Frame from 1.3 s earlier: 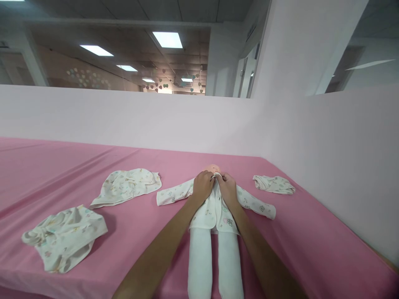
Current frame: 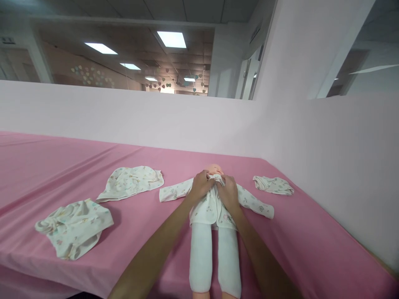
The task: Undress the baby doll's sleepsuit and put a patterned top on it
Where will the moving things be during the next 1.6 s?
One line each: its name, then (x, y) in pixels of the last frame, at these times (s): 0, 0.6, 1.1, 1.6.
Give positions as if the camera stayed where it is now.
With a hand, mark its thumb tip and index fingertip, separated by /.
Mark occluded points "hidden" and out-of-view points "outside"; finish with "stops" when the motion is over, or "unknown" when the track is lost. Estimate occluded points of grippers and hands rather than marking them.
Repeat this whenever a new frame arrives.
left hand: (213, 179)/(211, 176) (207, 183)/(208, 185) (213, 183)/(213, 187) (212, 184)/(214, 185)
right hand: (216, 178)/(219, 176) (223, 178)/(223, 181) (219, 180)/(219, 187) (217, 181)/(216, 184)

